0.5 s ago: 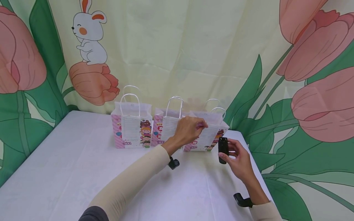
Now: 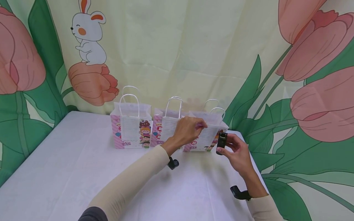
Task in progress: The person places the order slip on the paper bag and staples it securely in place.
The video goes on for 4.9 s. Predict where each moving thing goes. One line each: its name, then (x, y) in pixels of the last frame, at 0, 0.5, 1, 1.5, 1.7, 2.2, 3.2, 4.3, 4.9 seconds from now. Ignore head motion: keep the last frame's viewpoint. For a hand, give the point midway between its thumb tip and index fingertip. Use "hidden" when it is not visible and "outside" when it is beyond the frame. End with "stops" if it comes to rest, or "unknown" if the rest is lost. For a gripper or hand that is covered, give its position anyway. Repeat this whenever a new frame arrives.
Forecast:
black stapler: (222, 143) (220, 133) (220, 125) (217, 122) (215, 123) (214, 122) (215, 123) (213, 121) (211, 122)
right hand: (222, 142) (221, 132) (221, 124) (218, 123) (216, 123) (215, 121) (217, 122) (214, 122) (213, 123)

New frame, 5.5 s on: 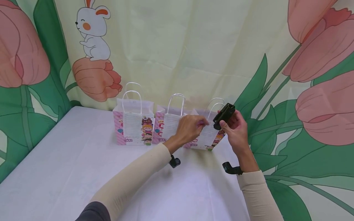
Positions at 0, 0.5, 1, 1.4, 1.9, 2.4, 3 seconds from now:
black stapler: (224, 116) (226, 119) (226, 131) (222, 139) (215, 149) (208, 157) (197, 165)
right hand: (225, 114) (230, 116) (230, 129) (226, 140) (217, 149) (208, 157) (196, 167)

